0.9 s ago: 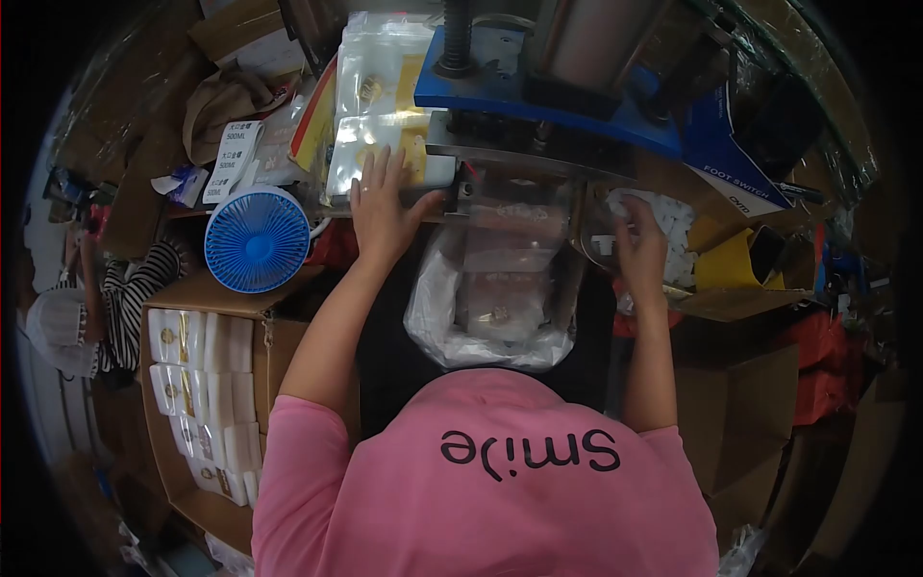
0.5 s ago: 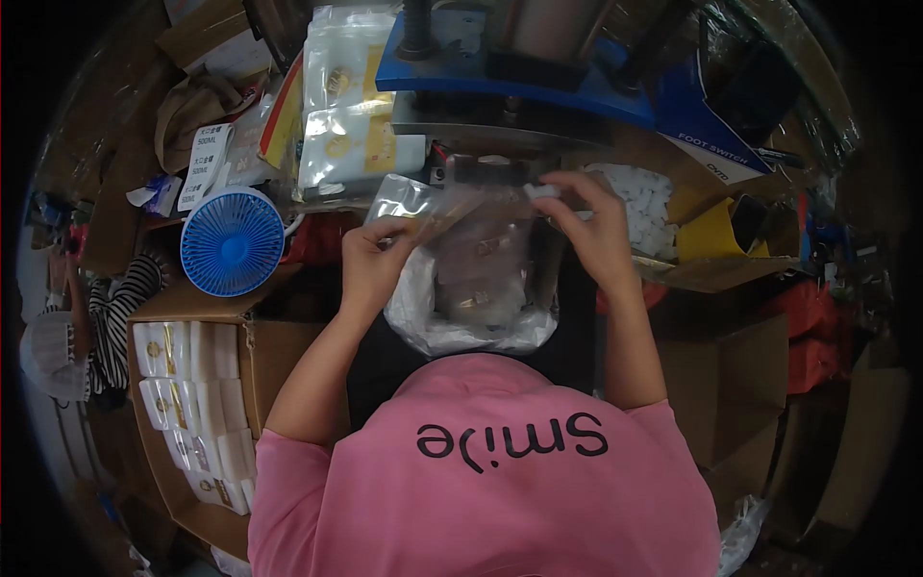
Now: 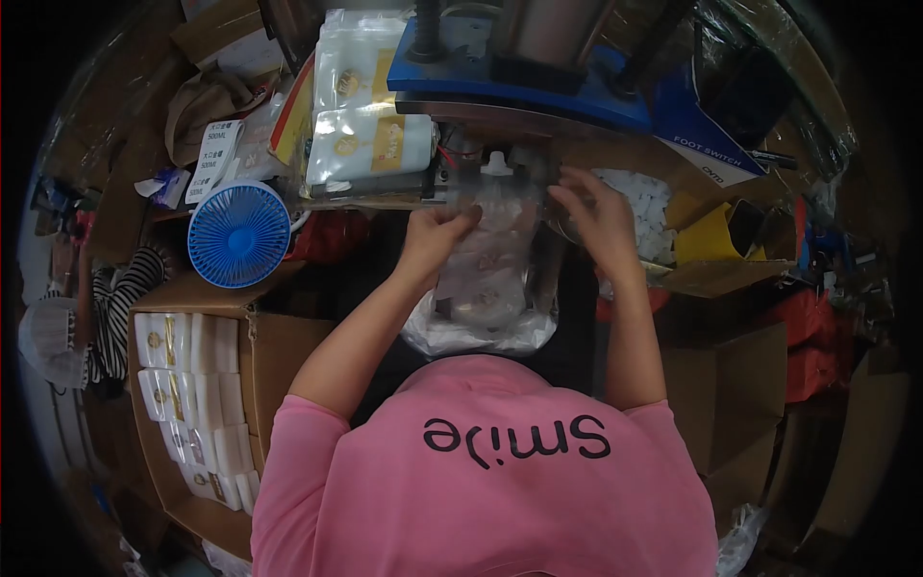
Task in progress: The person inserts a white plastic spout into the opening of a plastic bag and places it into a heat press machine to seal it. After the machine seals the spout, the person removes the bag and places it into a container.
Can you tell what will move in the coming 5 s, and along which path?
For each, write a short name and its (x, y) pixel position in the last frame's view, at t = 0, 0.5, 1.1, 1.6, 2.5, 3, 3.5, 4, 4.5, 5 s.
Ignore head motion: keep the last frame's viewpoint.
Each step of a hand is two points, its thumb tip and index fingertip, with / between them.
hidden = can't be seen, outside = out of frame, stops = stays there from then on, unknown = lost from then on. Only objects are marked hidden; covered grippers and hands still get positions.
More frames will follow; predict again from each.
clear printed plastic bag: (490, 238) (496, 203) hidden hidden hidden hidden hidden hidden hidden hidden
clear printed plastic bag: (361, 115) (361, 115) (479, 262) (499, 226) (495, 234) hidden hidden hidden hidden hidden
clear printed plastic bag: hidden hidden (360, 107) (360, 107) (472, 236) (492, 236) (494, 209) hidden hidden hidden
clear printed plastic bag: hidden hidden hidden hidden (361, 112) (361, 112) (361, 112) (451, 229) (496, 238) (492, 201)
white plastic spout: hidden (581, 214) (502, 226) (499, 158) (499, 176) hidden hidden hidden hidden hidden
white plastic spout: hidden hidden hidden hidden (540, 218) (501, 163) (501, 169) (500, 176) hidden hidden
white plastic spout: hidden hidden hidden hidden hidden hidden (587, 197) (510, 213) (500, 155) hidden
left hand: (477, 216)/(476, 225) (416, 172)/(403, 158) (461, 263)/(458, 260) (480, 185)/(487, 195) (450, 250)/(445, 246) (482, 211)/(482, 220) (405, 173)/(387, 156) (437, 251)/(433, 246) (482, 209)/(478, 222) (396, 177)/(383, 160)
right hand: (554, 196)/(562, 172) (582, 227)/(583, 211) (513, 234)/(513, 214) (611, 221)/(620, 210) (552, 217)/(551, 201) (565, 197)/(568, 176) (585, 208)/(586, 195) (520, 216)/(521, 194) (602, 208)/(609, 192) (591, 223)/(588, 211)

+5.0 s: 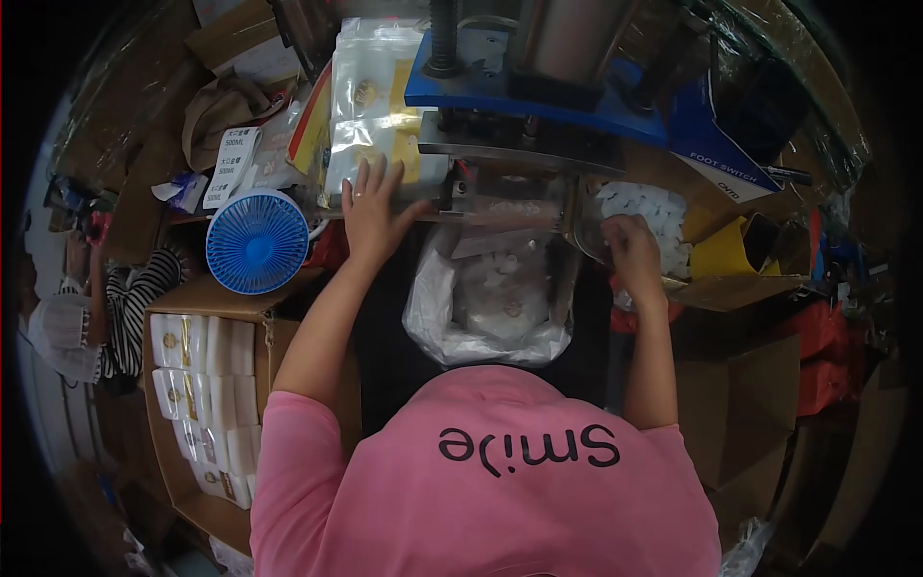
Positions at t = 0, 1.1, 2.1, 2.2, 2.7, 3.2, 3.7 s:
clear printed plastic bag: (379, 121) (517, 244) hidden hidden hidden hidden hidden
clear printed plastic bag: hidden (378, 121) (496, 279) (496, 282) (515, 246) (510, 229) hidden
clear printed plastic bag: hidden hidden (380, 122) (380, 122) (380, 122) (379, 141) (509, 285)
white plastic spout: (607, 231) (517, 170) hidden hidden hidden hidden hidden
white plastic spout: hidden hidden hidden hidden hidden (613, 214) (518, 247)
left hand: (414, 189)/(401, 171) (495, 206)/(499, 217) (464, 273)/(465, 264) (471, 275)/(475, 270) (495, 204)/(497, 213) (388, 213)/(382, 196) (484, 283)/(484, 281)
right hand: (608, 237)/(604, 225) (613, 220)/(623, 201) (533, 251)/(523, 230) (526, 254)/(515, 234) (599, 218)/(605, 204) (613, 210)/(615, 204) (522, 248)/(520, 231)

